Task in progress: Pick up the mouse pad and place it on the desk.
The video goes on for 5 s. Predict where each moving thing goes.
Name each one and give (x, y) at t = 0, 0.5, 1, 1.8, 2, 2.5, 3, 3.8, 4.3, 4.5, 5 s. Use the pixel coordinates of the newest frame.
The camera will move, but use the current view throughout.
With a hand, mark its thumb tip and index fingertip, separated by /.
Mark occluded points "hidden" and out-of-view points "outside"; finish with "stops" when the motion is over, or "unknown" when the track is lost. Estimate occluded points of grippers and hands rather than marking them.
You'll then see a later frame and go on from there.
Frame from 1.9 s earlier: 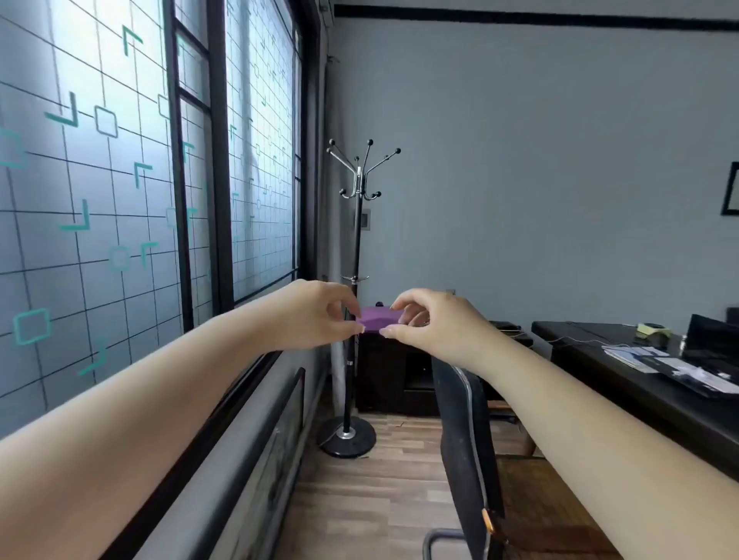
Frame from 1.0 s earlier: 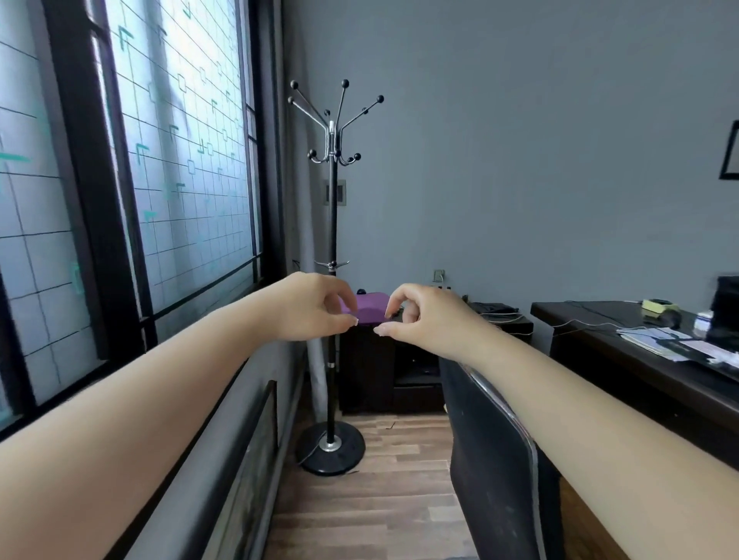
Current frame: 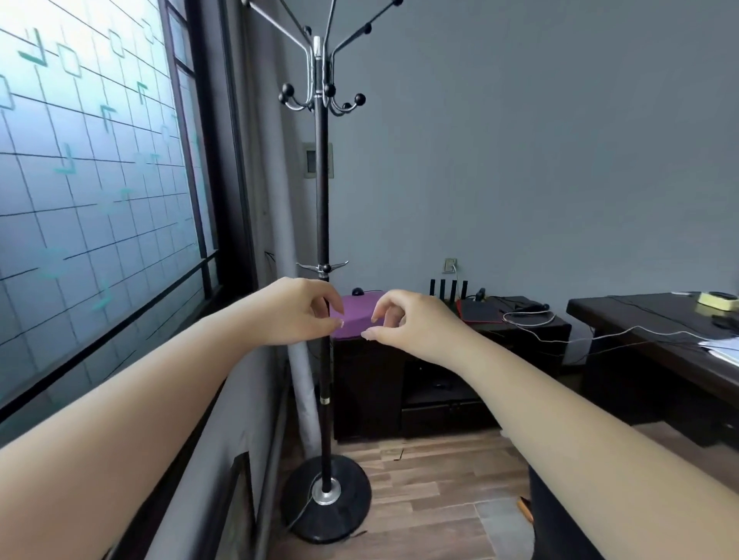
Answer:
red mouse pad with black underside: (479, 311) (479, 311) (479, 311) (479, 311) (479, 311) (479, 311) (479, 311) (481, 311) (472, 298) (471, 292) (470, 285)
left hand: (343, 319)/(348, 312) (405, 267)/(409, 262) (453, 251)/(456, 250) (469, 254)/(471, 255) (470, 261)/(471, 260) (466, 283)/(467, 284) (461, 301)/(458, 305) (465, 312)/(464, 317) (466, 291)/(467, 293) (468, 287)/(466, 282) (467, 279)/(465, 275)
right hand: (358, 330)/(370, 319) (419, 272)/(431, 267) (470, 253)/(479, 251) (484, 256)/(490, 255) (488, 262)/(492, 261) (482, 284)/(484, 284) (477, 295)/(475, 291) (474, 305)/(471, 307) (469, 292)/(467, 291) (467, 286)/(464, 290) (471, 280)/(469, 283)

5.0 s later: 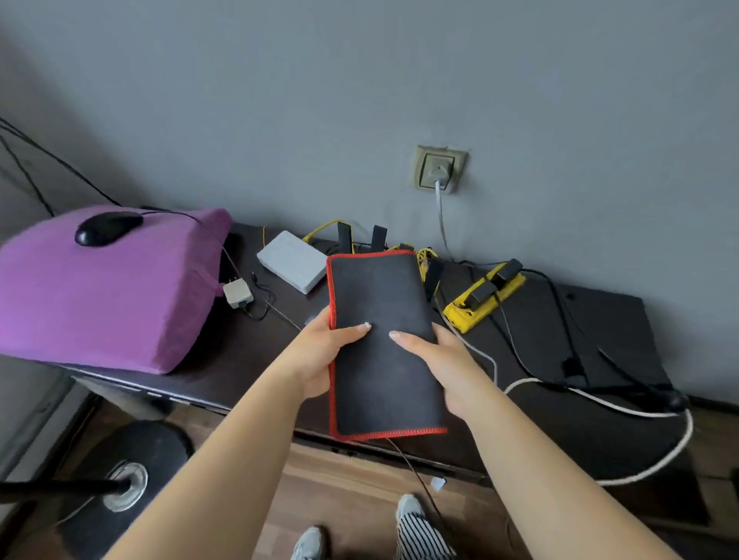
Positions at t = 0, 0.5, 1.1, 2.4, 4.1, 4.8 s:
red mouse pad with black underside: (383, 344) (514, 470) hidden hidden hidden hidden
left hand: (372, 326)/(378, 302) (505, 436)/(526, 376) unknown
right hand: (389, 335)/(393, 324) (544, 456)/(542, 442) unknown

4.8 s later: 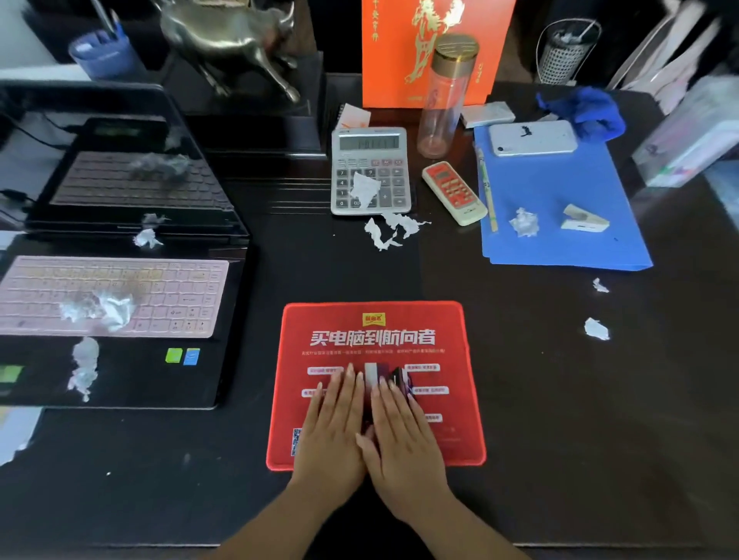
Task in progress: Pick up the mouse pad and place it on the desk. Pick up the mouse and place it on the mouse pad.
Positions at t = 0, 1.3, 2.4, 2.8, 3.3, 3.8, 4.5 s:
red mouse pad with black underside: (376, 384) (341, 400) stops
left hand: (364, 414)/(353, 368) outside unknown
right hand: (365, 419)/(376, 384) (35, 391)/(69, 357) unknown

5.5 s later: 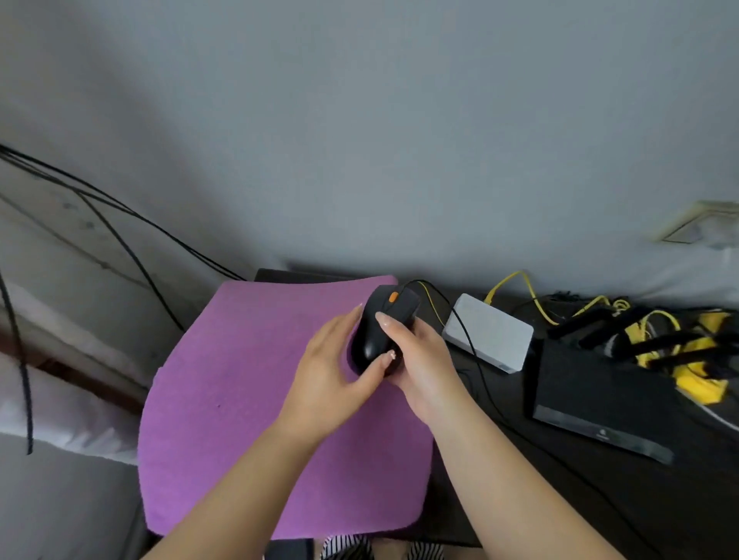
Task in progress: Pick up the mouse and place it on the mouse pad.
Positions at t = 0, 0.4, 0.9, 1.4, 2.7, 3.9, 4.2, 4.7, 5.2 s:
black wired mouse: (383, 328) (482, 385) (696, 518) outside hidden hidden hidden hidden hidden
left hand: (394, 352)/(374, 301) (488, 286)/(525, 266) (690, 411)/(700, 439) outside unknown
right hand: (375, 319)/(369, 308) (484, 384)/(470, 351) outside/(700, 469) outside unknown

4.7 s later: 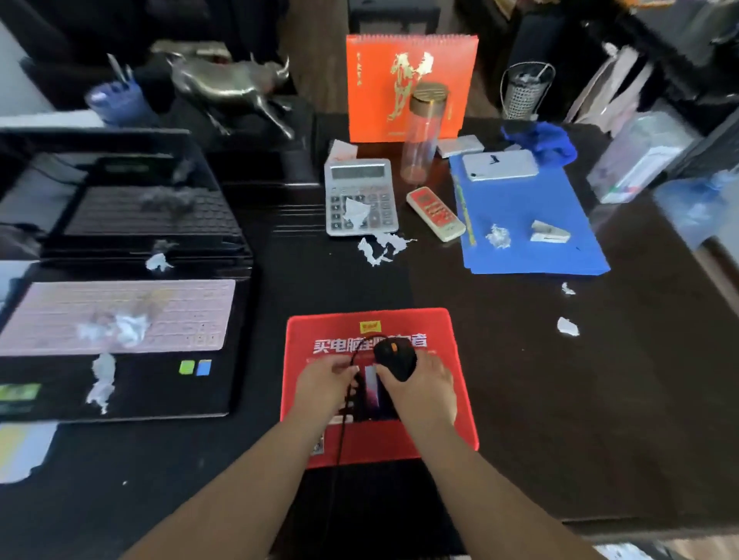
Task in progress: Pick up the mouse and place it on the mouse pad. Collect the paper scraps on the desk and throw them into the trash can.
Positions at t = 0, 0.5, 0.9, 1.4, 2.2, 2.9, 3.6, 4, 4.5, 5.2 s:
black wired mouse: (395, 357) (387, 375) (383, 376) (379, 387) (377, 389) (376, 376) stops
tiny white paper scrap: (567, 289) (567, 289) (567, 289) (567, 289) (567, 289) (567, 289) (567, 289) (567, 289) (552, 293) (509, 265)
left hand: (353, 364)/(361, 363) (344, 364)/(340, 360) (341, 461)/(328, 462) (345, 464)/(339, 473) (330, 440)/(315, 452) (440, 367)/(430, 370) (557, 315)/(556, 316) (561, 294)/(568, 290) (534, 289)/(536, 286) (514, 261)/(519, 255)
right hand: (379, 358)/(412, 348) (378, 427)/(390, 363) (369, 411)/(385, 353) (370, 426)/(390, 371) (371, 431)/(390, 376) (504, 389)/(521, 358) (574, 327)/(553, 324) (572, 296)/(558, 296) (557, 306)/(554, 298) (533, 251)/(524, 239)

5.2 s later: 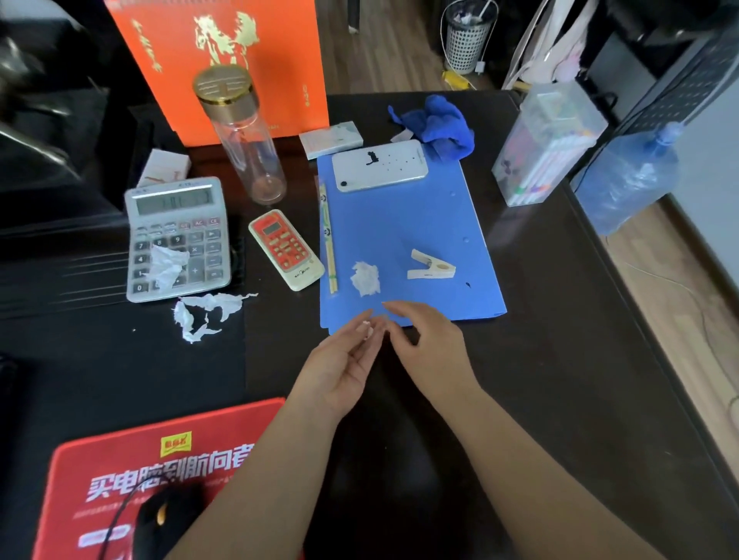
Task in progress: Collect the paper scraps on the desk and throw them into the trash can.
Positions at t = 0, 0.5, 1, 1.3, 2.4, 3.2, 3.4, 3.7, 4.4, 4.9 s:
crumpled white paper scrap: (365, 278) (357, 314) (202, 372) (134, 390) (134, 366) (119, 350) (117, 335) (118, 339) hidden hidden
ragged white paper scrap: (208, 314) (208, 314) (208, 314) (208, 314) (162, 348) (110, 336) (109, 324) (112, 326) outside outside
flat white paper scrap: (166, 266) (166, 266) (166, 266) (166, 266) (166, 266) (166, 266) (155, 264) (137, 298) outside hidden
left hand: (371, 324)/(379, 312) (313, 338)/(322, 330) (200, 354)/(213, 353) (127, 383)/(142, 373) (125, 357)/(137, 346) (111, 345)/(116, 327) (108, 328)/(111, 315) (98, 331)/(121, 319) outside outside
right hand: (387, 316)/(380, 294) (360, 313)/(355, 313) (205, 369)/(203, 379) (182, 330)/(189, 305) (175, 359)/(170, 351) (143, 301)/(138, 272) (160, 275)/(151, 247) (151, 296)/(141, 291) outside outside

